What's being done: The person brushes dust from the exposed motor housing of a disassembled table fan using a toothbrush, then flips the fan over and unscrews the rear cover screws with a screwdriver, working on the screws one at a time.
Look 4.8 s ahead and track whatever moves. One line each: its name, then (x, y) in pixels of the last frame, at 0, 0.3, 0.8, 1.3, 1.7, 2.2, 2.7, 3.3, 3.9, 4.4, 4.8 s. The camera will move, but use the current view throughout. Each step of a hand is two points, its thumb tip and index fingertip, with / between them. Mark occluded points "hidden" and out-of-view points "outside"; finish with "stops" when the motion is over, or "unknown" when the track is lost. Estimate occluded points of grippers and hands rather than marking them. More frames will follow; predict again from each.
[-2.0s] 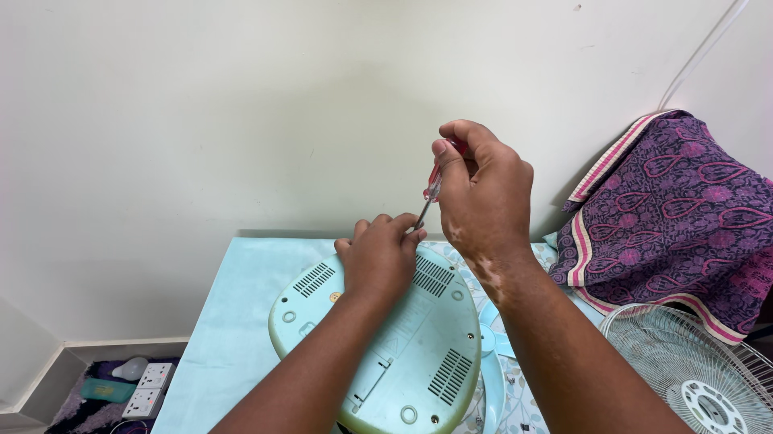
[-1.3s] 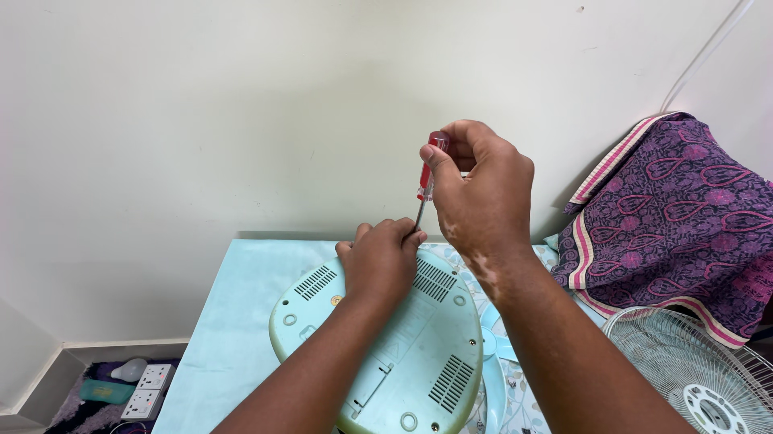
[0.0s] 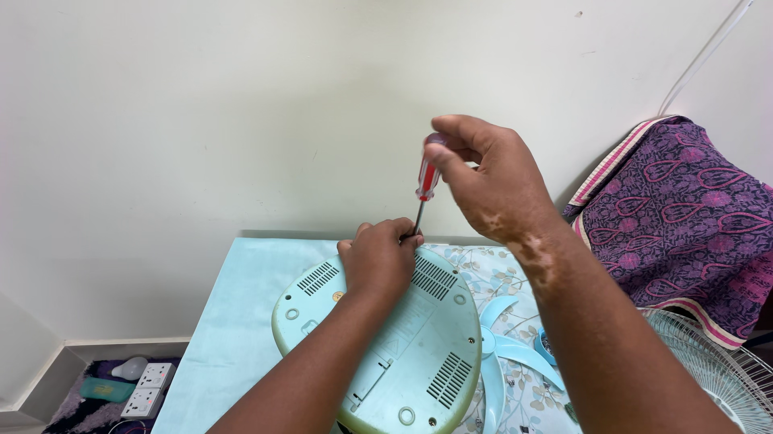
left hand: (417, 234)/(417, 244) (417, 236)/(415, 249) (416, 234)/(416, 248) (421, 239)/(415, 249) (420, 232)/(416, 246) (423, 237)/(418, 246) (422, 233)/(418, 247) (418, 237)/(418, 248) (419, 240)/(416, 248) (420, 239)/(419, 248) (393, 230)/(392, 226)
right hand: (427, 149)/(434, 121) (428, 148)/(447, 143) (430, 151)/(419, 136) (434, 141)/(443, 146) (431, 146)/(428, 132) (432, 146)/(427, 129) (429, 147)/(445, 144) (429, 150)/(448, 123) (438, 143)/(446, 142) (434, 162)/(449, 136) (405, 202)/(408, 209)

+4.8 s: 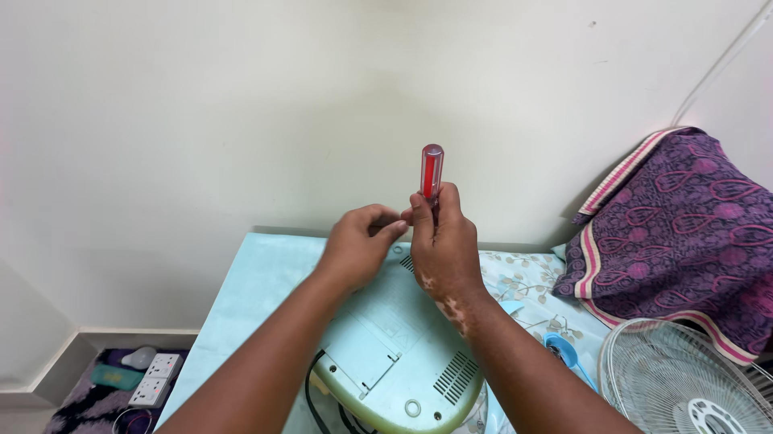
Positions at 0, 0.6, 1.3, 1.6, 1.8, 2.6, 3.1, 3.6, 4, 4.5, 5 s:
red-handled screwdriver: (430, 188) (420, 193) (421, 200) (421, 201) (419, 202) (424, 202) (427, 203) (432, 205) stops
mint green hinged compartment lid: (360, 357) (360, 357) (346, 349) (347, 353) (351, 353) (419, 377) (428, 398) stops
left hand: (403, 225)/(402, 221) (348, 335)/(304, 296) (355, 348)/(316, 321) (353, 353)/(315, 319) (357, 343)/(319, 316) (418, 427)/(442, 391) (412, 428)/(369, 342) (313, 393)/(290, 368) (318, 401)/(308, 390) (321, 404)/(314, 405) (321, 402)/(319, 407)
right hand: (417, 197)/(419, 204) (404, 200)/(409, 200) (404, 205)/(408, 207) (405, 206)/(410, 209) (404, 206)/(408, 208) (409, 208)/(414, 206) (411, 207)/(416, 209) (416, 211)/(420, 212) (417, 213)/(421, 214) (420, 218)/(423, 219) (416, 220)/(420, 219)

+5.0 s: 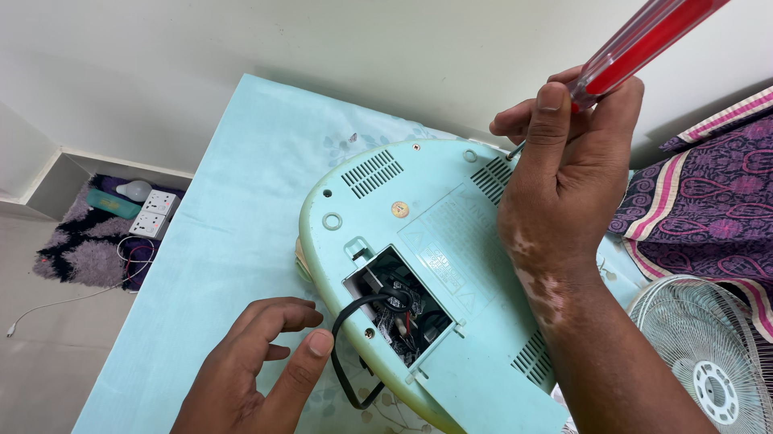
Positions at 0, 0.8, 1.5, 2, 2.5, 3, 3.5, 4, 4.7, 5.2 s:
red-handled screwdriver: (599, 80) (619, 87) (625, 89) (620, 91) (615, 92) (612, 89) (617, 59) (646, 16) (674, 44) (700, 41)
mint green table fan body: (435, 276) (435, 276) (443, 303) (447, 301) (446, 300) (448, 302) (466, 299) (437, 283) (441, 268) (434, 258)
mint green hinged compartment lid: (487, 381) (487, 381) (495, 419) (438, 405) outside hidden hidden hidden hidden hidden
left hand: (321, 328)/(317, 321) (335, 314)/(312, 268) (471, 379)/(312, 248) (403, 318)/(300, 231) (384, 271)/(331, 255) (380, 266)/(334, 250) (462, 173)/(443, 131) (527, 163)/(545, 149) (564, 154)/(544, 154) (517, 150)/(528, 135)
right hand: (556, 93)/(552, 94) (580, 89)/(572, 94) (589, 87)/(577, 94) (586, 92)/(576, 95) (581, 93)/(572, 96) (582, 91)/(570, 91) (591, 59)/(569, 65) (631, 44)/(600, 15) outside outside

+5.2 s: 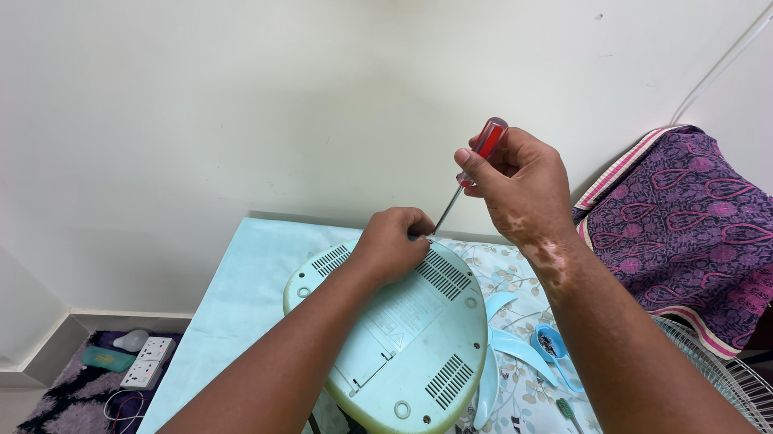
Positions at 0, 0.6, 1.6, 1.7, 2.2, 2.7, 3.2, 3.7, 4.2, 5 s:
red-handled screwdriver: (469, 175) (463, 180) (457, 180) (453, 180) (455, 178) (443, 176) (456, 173) (459, 179) (444, 177) (444, 178)
left hand: (422, 242)/(429, 232) (425, 244)/(429, 233) (434, 236)/(432, 230) (433, 236)/(434, 230) (436, 233)/(432, 232) (434, 232)/(429, 234) (435, 233)/(433, 230) (434, 238)/(430, 235) (434, 239)/(428, 240) (430, 243)/(423, 245)
right hand: (461, 152)/(470, 150) (453, 159)/(461, 160) (450, 147)/(472, 130) (447, 150)/(460, 131) (447, 142)/(469, 130) (445, 144)/(449, 111) (470, 132)/(464, 109) (449, 133)/(465, 125) (448, 132)/(483, 112) (446, 143)/(465, 123)

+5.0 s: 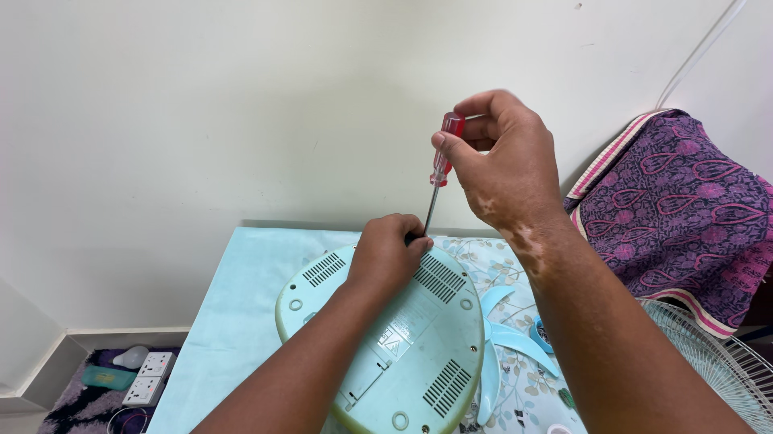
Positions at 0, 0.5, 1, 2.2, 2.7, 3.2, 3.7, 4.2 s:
red-handled screwdriver: (440, 174) (433, 184) (429, 176) (469, 203) (460, 205) (447, 210) (417, 215) (411, 219)
mint green table fan body: (382, 338) (379, 334) (371, 326) (366, 323) (364, 320) (361, 319) (346, 302) (344, 297)
left hand: (429, 240)/(421, 243) (427, 240)/(420, 242) (416, 238)/(411, 238) (415, 236)/(400, 241) (410, 234)/(398, 239) (404, 235)/(395, 231) (396, 243)/(393, 242) (399, 255)/(404, 248)
right hand: (441, 138)/(458, 117) (415, 151)/(433, 142) (440, 140)/(442, 116) (485, 169)/(489, 145) (474, 172)/(478, 151) (457, 184)/(459, 161) (416, 184)/(428, 172) (412, 196)/(426, 187)

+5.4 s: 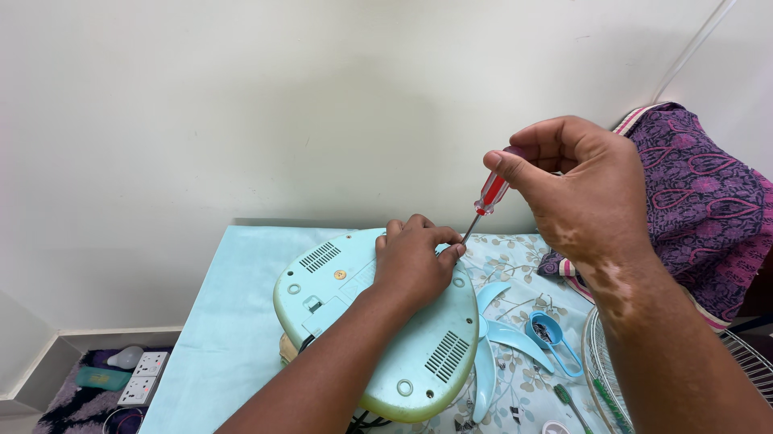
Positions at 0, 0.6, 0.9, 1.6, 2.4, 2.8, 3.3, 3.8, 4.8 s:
red-handled screwdriver: (486, 203) (485, 191) (479, 186) (429, 189) (460, 185) (459, 183) (465, 186) (469, 183) (479, 189)
mint green table fan body: (378, 319) (382, 323) (384, 323) (368, 308) (372, 304) (376, 302) (379, 304) (373, 305) (372, 305)
left hand: (460, 249)/(460, 245) (461, 247)/(462, 246) (459, 246)/(460, 243) (425, 238)/(428, 238) (439, 236)/(438, 235) (437, 237)/(436, 237) (445, 240)/(435, 234) (440, 239)/(432, 234) (443, 241)/(441, 241)
right hand: (492, 160)/(511, 145) (499, 145)/(500, 125) (476, 130)/(494, 127) (421, 139)/(445, 130) (447, 158)/(464, 123) (441, 153)/(457, 123) (466, 147)/(446, 120) (465, 146)/(462, 125) (489, 143)/(503, 124)

